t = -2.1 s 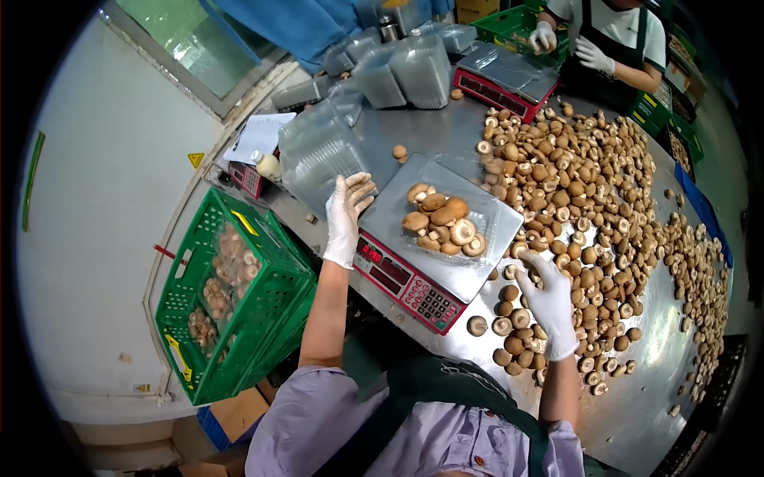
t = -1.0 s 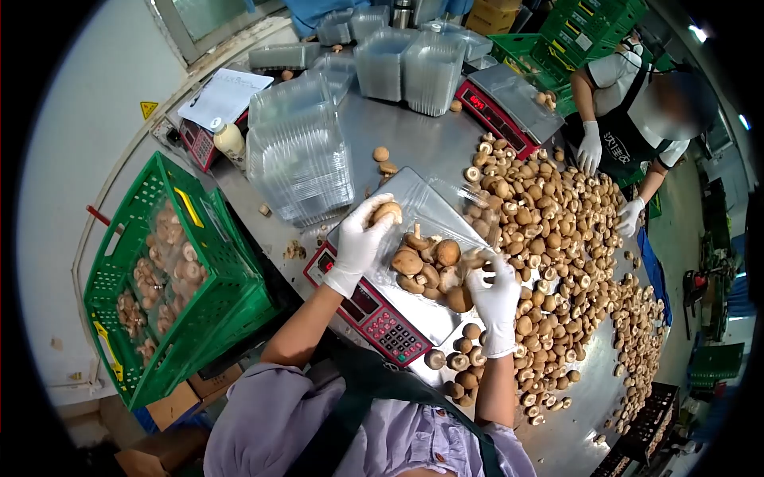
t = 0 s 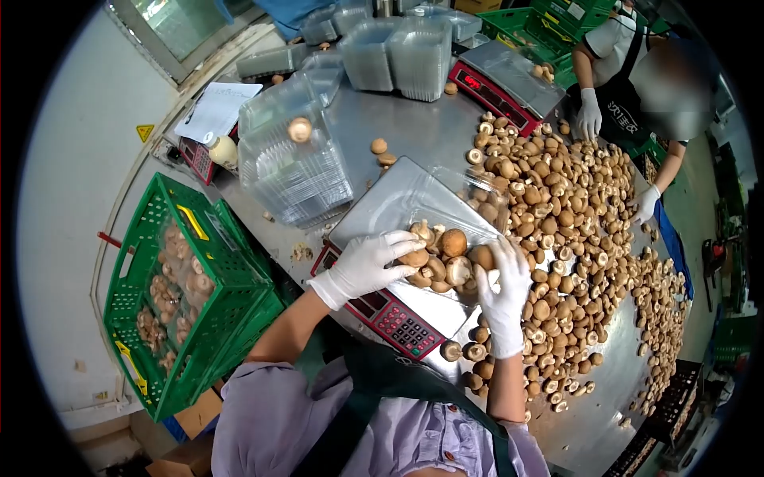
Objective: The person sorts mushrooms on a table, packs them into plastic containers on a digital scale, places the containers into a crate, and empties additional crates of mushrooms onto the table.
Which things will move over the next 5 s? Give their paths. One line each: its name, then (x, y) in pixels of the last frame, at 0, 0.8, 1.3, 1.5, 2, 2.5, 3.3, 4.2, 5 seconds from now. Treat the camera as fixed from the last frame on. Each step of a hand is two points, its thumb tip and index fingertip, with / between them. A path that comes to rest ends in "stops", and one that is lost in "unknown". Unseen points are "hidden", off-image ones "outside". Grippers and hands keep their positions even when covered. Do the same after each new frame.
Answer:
clear plastic clamshell container: (446, 253) (450, 252) (450, 259) (448, 262) (456, 259) (484, 264) (470, 306) (135, 277) hidden
left hand: (411, 273)/(418, 243) (383, 206)/(384, 188) (395, 252)/(391, 218) (398, 275)/(393, 249) (396, 278)/(396, 267) (412, 289)/(411, 271) (433, 343)/(440, 251) (112, 281)/(122, 273) (277, 177)/(277, 168)
right hand: (480, 268)/(494, 242) (517, 226)/(521, 212) (503, 293)/(508, 277) (484, 309)/(493, 295) (482, 310)/(487, 304) (498, 311)/(504, 304) (473, 327)/(478, 312) (445, 320)/(449, 315) (463, 339)/(463, 333)

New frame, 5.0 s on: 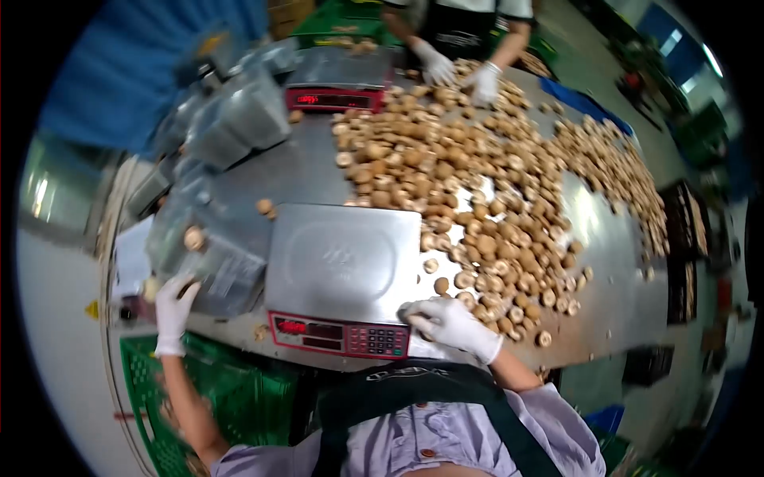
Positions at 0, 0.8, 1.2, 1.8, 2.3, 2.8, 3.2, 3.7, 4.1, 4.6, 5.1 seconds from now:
clear plastic clamshell container: (201, 244) (195, 248) (194, 247) (191, 246) (251, 235) (347, 258) stops
brown mushroom with white underside: (193, 238) (193, 238) (193, 238) (182, 235) (256, 242) (349, 273) (340, 269) stops
handful of brown mushrooms: hidden hidden hidden hidden hidden hidden hidden (501, 291) (494, 321) stops
left hand: (194, 287)/(190, 280) (183, 287)/(184, 277) (178, 280)/(180, 267) (164, 264)/(163, 260) (269, 286)/(273, 276) (417, 312)/(418, 300) (503, 309)/(502, 291) (496, 283)/(502, 283) (490, 289)/(503, 301) (493, 293)/(497, 292) (496, 290)/(509, 293)
right hand: (413, 321)/(410, 315) (413, 341)/(411, 336) (417, 344)/(414, 338) (469, 325)/(466, 319) (531, 289)/(535, 274) (539, 287)/(541, 279) (552, 297)/(548, 290) (527, 286)/(529, 279) (554, 281)/(538, 278) (519, 245)/(520, 227) (534, 262)/(525, 259)

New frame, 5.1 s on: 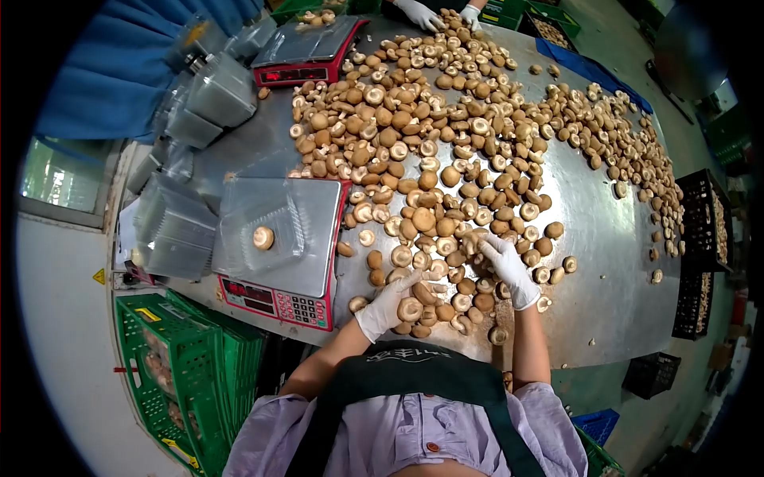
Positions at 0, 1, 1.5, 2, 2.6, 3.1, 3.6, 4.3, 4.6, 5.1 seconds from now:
handful of brown mushrooms: (414, 303) (406, 309) (406, 299) (414, 299) (420, 294) (424, 279) (444, 276) (426, 274) (350, 249) (256, 234)
left hand: (419, 272)/(441, 278) (414, 282)/(432, 289) (410, 269)/(429, 272) (419, 268)/(439, 270) (427, 265)/(445, 268) (425, 248)/(446, 252) (435, 238)/(464, 244) (408, 243)/(437, 242) (324, 219)/(364, 217) (265, 230)/(252, 218)
right hand: (479, 243)/(474, 239) (442, 283)/(441, 262) (477, 219)/(500, 194) (542, 189)/(552, 176) (504, 203)/(503, 187) (521, 147)/(529, 140) (475, 247)/(480, 230) (460, 266)/(459, 235) (472, 266)/(471, 241) (468, 265)/(463, 250)

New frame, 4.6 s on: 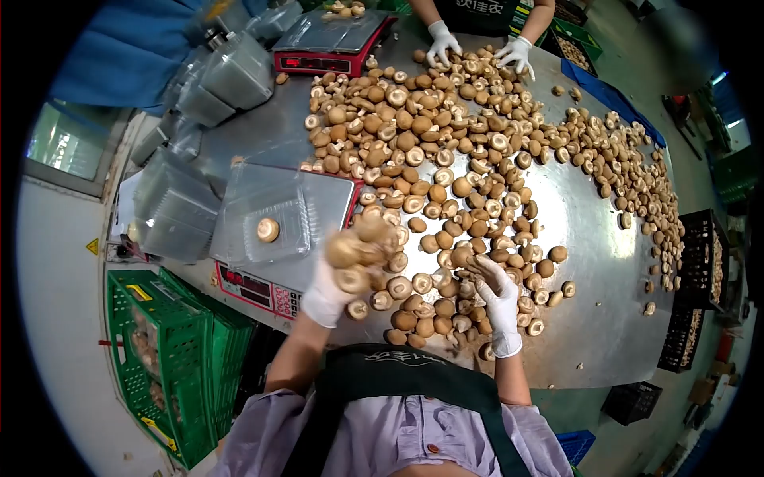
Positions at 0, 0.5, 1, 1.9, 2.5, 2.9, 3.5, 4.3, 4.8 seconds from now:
handful of brown mushrooms: (358, 253) (261, 225) (255, 230) stops
handful of brown mushrooms: hidden hidden hidden (383, 270) (395, 289) (404, 296) (389, 267) (381, 256) (380, 253)
left hand: (336, 220)/(377, 223) (271, 223)/(259, 209) (404, 302)/(410, 269) (374, 252)/(388, 252) (404, 278)/(414, 269) (412, 274)/(424, 274) (382, 243)/(400, 244) (367, 230)/(395, 227) (364, 223)/(391, 219)
right hand: (478, 283)/(479, 258) (474, 282)/(471, 266) (466, 290)/(465, 279) (447, 268)/(449, 255) (467, 232)/(477, 211) (445, 260)/(453, 241) (410, 148)/(416, 129) (435, 196)/(430, 169) (405, 158)/(413, 145)

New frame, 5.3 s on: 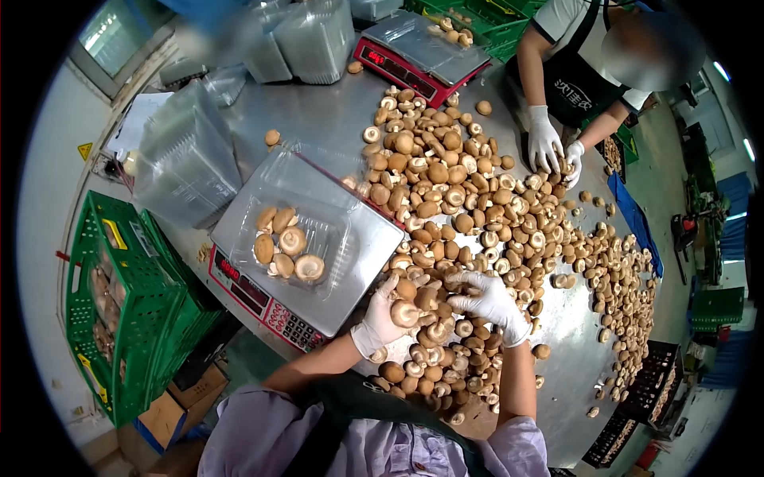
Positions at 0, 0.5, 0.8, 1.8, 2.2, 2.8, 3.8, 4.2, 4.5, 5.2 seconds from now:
handful of brown mushrooms: (412, 304) (412, 305) (410, 309) (408, 304) (408, 303) (412, 325) (306, 227) stops
left hand: (392, 272)/(426, 275) (397, 270)/(427, 268) (394, 277)/(421, 272) (389, 272)/(427, 271) (396, 272)/(423, 279) (401, 307)/(428, 293) (208, 229)/(212, 215) (197, 243)/(199, 229) (312, 322)/(317, 312) (405, 360)/(411, 314)
right hand: (450, 297)/(451, 277) (436, 186)/(447, 163) (453, 207)/(459, 194) (465, 234)/(469, 212) (470, 175)/(470, 159) (472, 320)/(473, 305) (458, 295)/(456, 282) (403, 248)/(410, 226) (427, 309)/(436, 295) (434, 413)/(454, 396)

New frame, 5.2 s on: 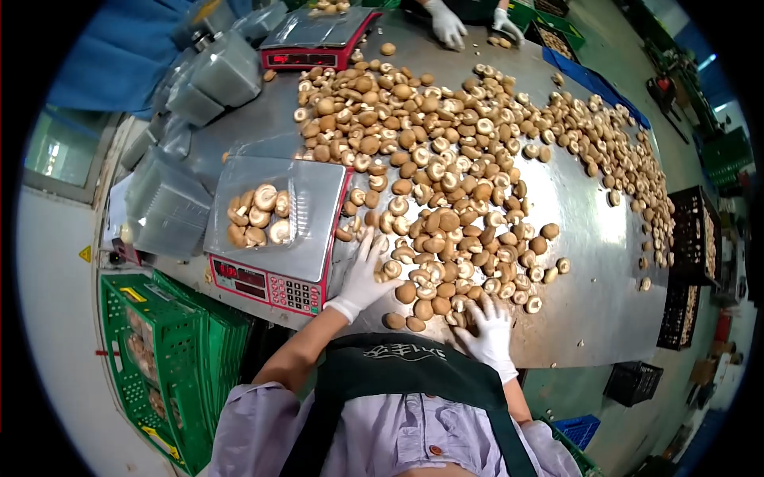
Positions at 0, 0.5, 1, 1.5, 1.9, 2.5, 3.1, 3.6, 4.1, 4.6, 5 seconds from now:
handful of brown mushrooms: hidden hidden hidden hidden (410, 272) (420, 302) (437, 289) (409, 281) (405, 281) (247, 199) (256, 201)
left hand: (401, 283)/(384, 234) (419, 256)/(417, 231) (384, 267)/(376, 240) (406, 308)/(414, 285) (411, 291)/(411, 258) (428, 272)/(445, 276) (413, 271)/(431, 279) (392, 256)/(420, 257) (401, 249)/(424, 255) (256, 193)/(240, 174) (266, 198)/(253, 176)
right hand: (459, 330)/(470, 303) (448, 300)/(457, 273) (468, 220)/(484, 191) (544, 263)/(529, 252) (497, 252)/(500, 245) (495, 257)/(492, 246) (482, 273)/(473, 251) (459, 178)/(469, 174) (435, 258)/(438, 233) (462, 258)/(469, 242) (457, 193)/(459, 183)

